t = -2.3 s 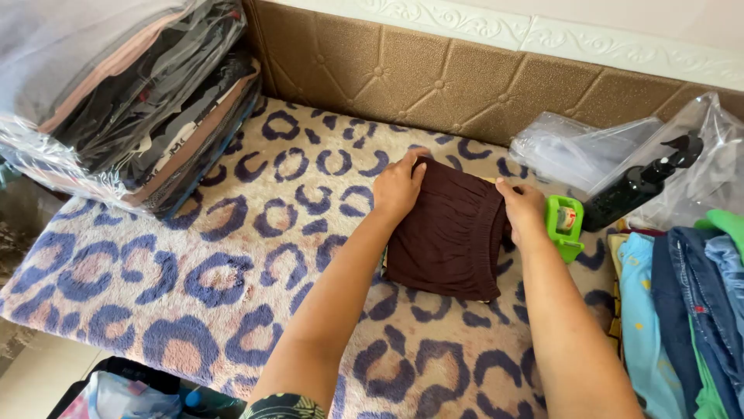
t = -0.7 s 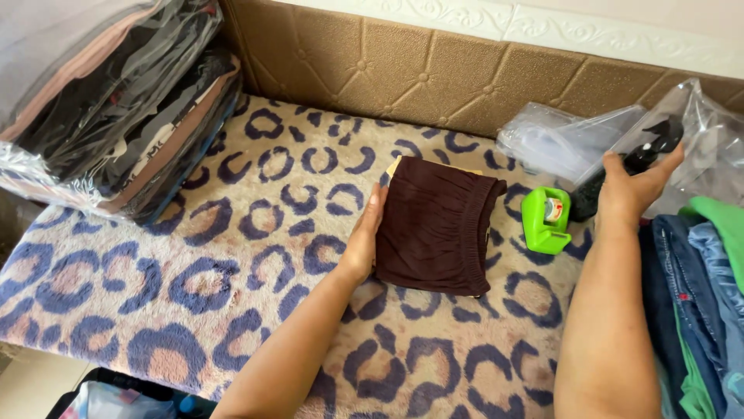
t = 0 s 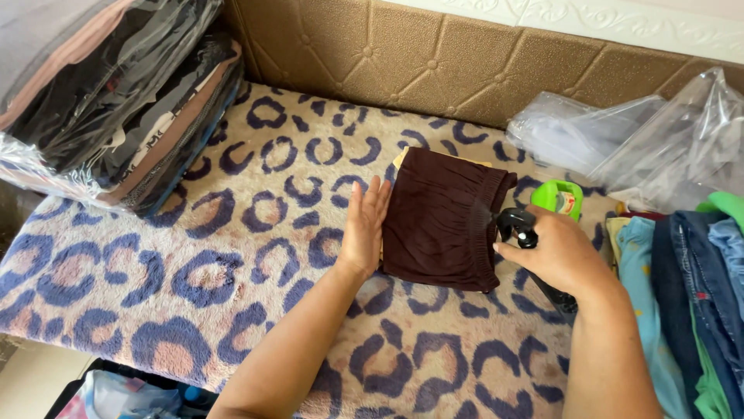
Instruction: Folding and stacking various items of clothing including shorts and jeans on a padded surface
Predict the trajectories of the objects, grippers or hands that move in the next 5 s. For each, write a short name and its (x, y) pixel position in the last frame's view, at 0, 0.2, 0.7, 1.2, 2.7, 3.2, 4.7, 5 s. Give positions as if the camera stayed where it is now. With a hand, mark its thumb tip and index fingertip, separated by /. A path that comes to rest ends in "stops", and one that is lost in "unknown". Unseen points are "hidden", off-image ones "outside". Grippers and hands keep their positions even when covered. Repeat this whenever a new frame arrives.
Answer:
black spray bottle: (541, 262) (560, 248) (625, 190) (602, 172) stops
green shorts: (727, 207) (727, 207) (727, 207) (727, 207) outside outside (450, 231) (449, 233)
left hand: (353, 185)/(379, 176) (354, 186)/(378, 175) (364, 186)/(378, 176) (496, 220)/(503, 197) outside outside (418, 220)/(400, 170) (421, 267)/(431, 220)
right hand: (499, 248)/(519, 247) (522, 216)/(536, 203) (625, 149)/(663, 146) outside outside outside (490, 228)/(508, 182) (488, 255)/(480, 227)

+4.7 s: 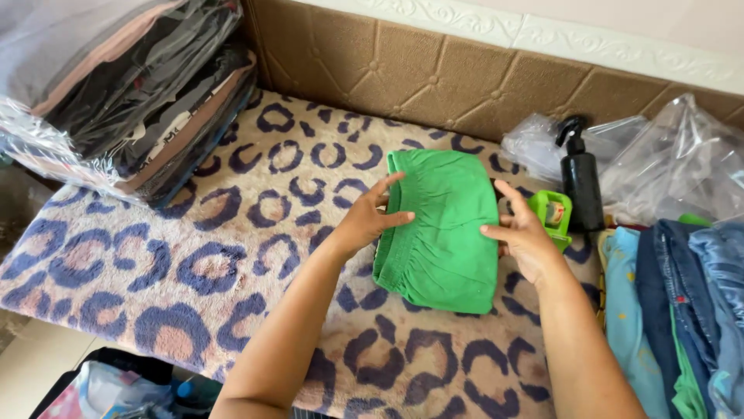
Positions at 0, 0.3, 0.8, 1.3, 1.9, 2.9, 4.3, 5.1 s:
green shorts: (442, 230) (441, 231) (459, 206) (460, 195) (449, 218) (449, 217) (445, 222) (446, 224)
left hand: (411, 219)/(397, 172) (412, 260)/(423, 217) (417, 233)/(446, 155) (410, 213)/(441, 172) (392, 239)/(409, 238) (422, 163)/(411, 155) (403, 247)/(380, 256) (454, 219)/(427, 187)
right hand: (480, 230)/(497, 188) (477, 255)/(471, 229) (486, 242)/(489, 179) (495, 226)/(489, 189) (479, 270)/(471, 274) (492, 200)/(492, 188) (490, 198)/(492, 181) (446, 223)/(464, 183)

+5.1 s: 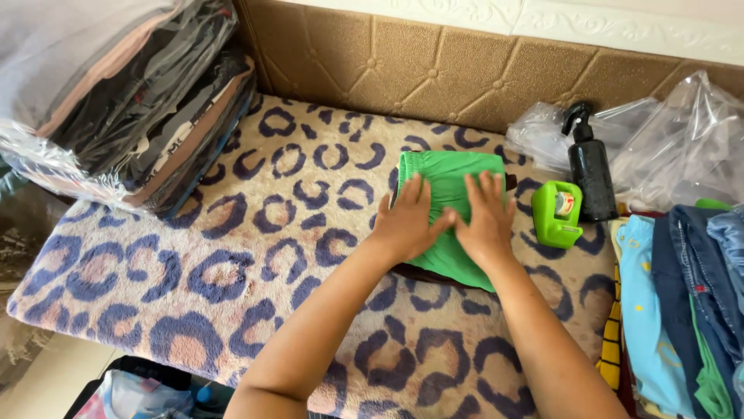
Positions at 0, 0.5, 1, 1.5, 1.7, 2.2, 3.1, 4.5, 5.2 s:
black spray bottle: (591, 169) (591, 169) (581, 149) (610, 200) (597, 228) (533, 304) (626, 172) (637, 174) (637, 174)
blue denim shorts: (729, 239) (729, 239) (729, 239) (729, 239) (729, 239) (729, 239) (729, 239) outside outside
left hand: (456, 216)/(428, 184) (464, 168)/(452, 159) (483, 223)/(458, 179) (437, 203)/(428, 178) (382, 170)/(394, 171) (374, 167)/(392, 172) (387, 171)/(401, 171) outside outside
right hand: (449, 220)/(467, 178) (465, 184)/(479, 160) (563, 157)/(596, 137) (605, 165)/(629, 150) (576, 189)/(583, 166) (482, 257)/(501, 263) (623, 143)/(673, 128) outside outside

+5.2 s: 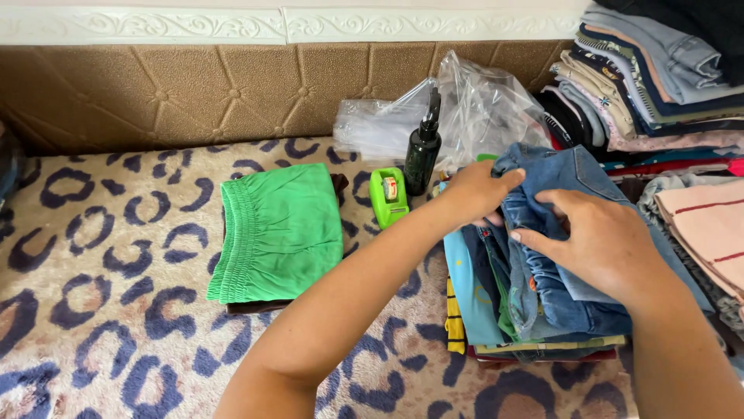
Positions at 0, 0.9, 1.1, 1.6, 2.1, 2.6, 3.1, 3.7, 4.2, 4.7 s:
blue denim shorts: (575, 233) (588, 234) (600, 236) (613, 219) (697, 172) (551, 223) (552, 226) (283, 208) (289, 226) (283, 228)
left hand: (523, 173)/(516, 187) (539, 169)/(514, 158) (556, 148)/(540, 182) (542, 183)/(539, 162) (593, 159)/(590, 152) (538, 174)/(514, 164) (507, 171)/(506, 170) (239, 187)/(226, 174) (241, 210)/(226, 188) (251, 191)/(221, 150)
right hand: (516, 235)/(538, 198) (517, 235)/(545, 195) (510, 240)/(558, 187) (599, 203)/(611, 182) (738, 123)/outside (584, 209)/(580, 184) (588, 206)/(583, 181) (313, 184)/(323, 158) (323, 201)/(345, 171) (293, 192)/(303, 148)

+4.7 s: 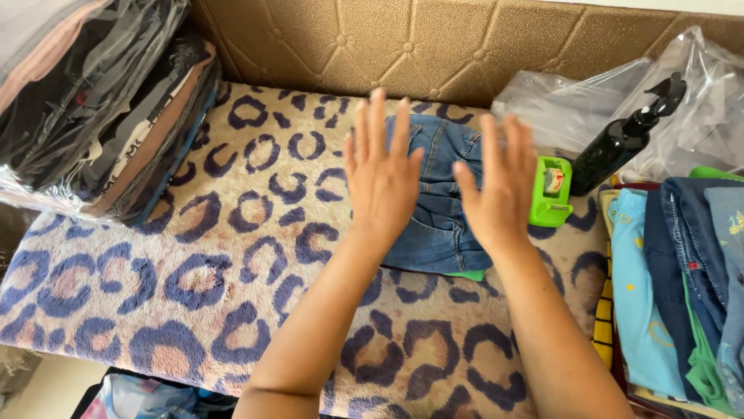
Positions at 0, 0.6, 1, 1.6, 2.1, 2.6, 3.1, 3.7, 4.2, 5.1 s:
black spray bottle: (618, 142) (618, 142) (615, 148) (527, 209) (631, 162) (618, 156) stops
gray-blue dinosaur print shorts: (729, 274) (729, 274) (729, 274) (729, 274) (729, 274) (729, 274) (729, 274) outside (739, 311) outside
left hand: (418, 151)/(405, 103) (387, 162)/(370, 147) (355, 151)/(378, 152) (344, 148)/(371, 149) (355, 151)/(377, 150) (363, 150)/(364, 132) outside/(733, 159) outside/(739, 202) outside outside
right hand: (458, 161)/(485, 116) (606, 135)/(731, 101) (594, 150)/(654, 109) (519, 237)/(502, 194) (614, 136)/(692, 103) (631, 144)/outside outside outside outside unknown

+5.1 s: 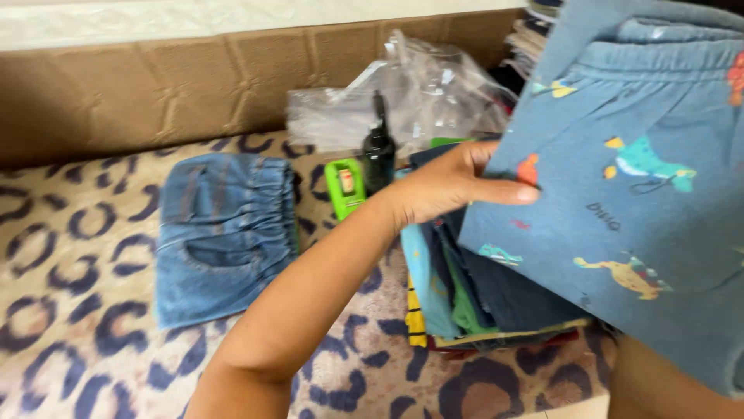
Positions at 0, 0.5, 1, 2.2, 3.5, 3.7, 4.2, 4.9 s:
gray-blue dinosaur print shorts: (622, 192) (301, 181) (246, 236) (237, 236) (191, 239) (197, 239) (219, 241) (214, 235)
left hand: (527, 193)/(542, 174) (191, 217)/(207, 183) (166, 279)/(152, 229) (167, 254)/(141, 218) (244, 285)/(236, 243) (249, 290)/(246, 249) (249, 207)/(244, 173) (258, 181)/(251, 153)

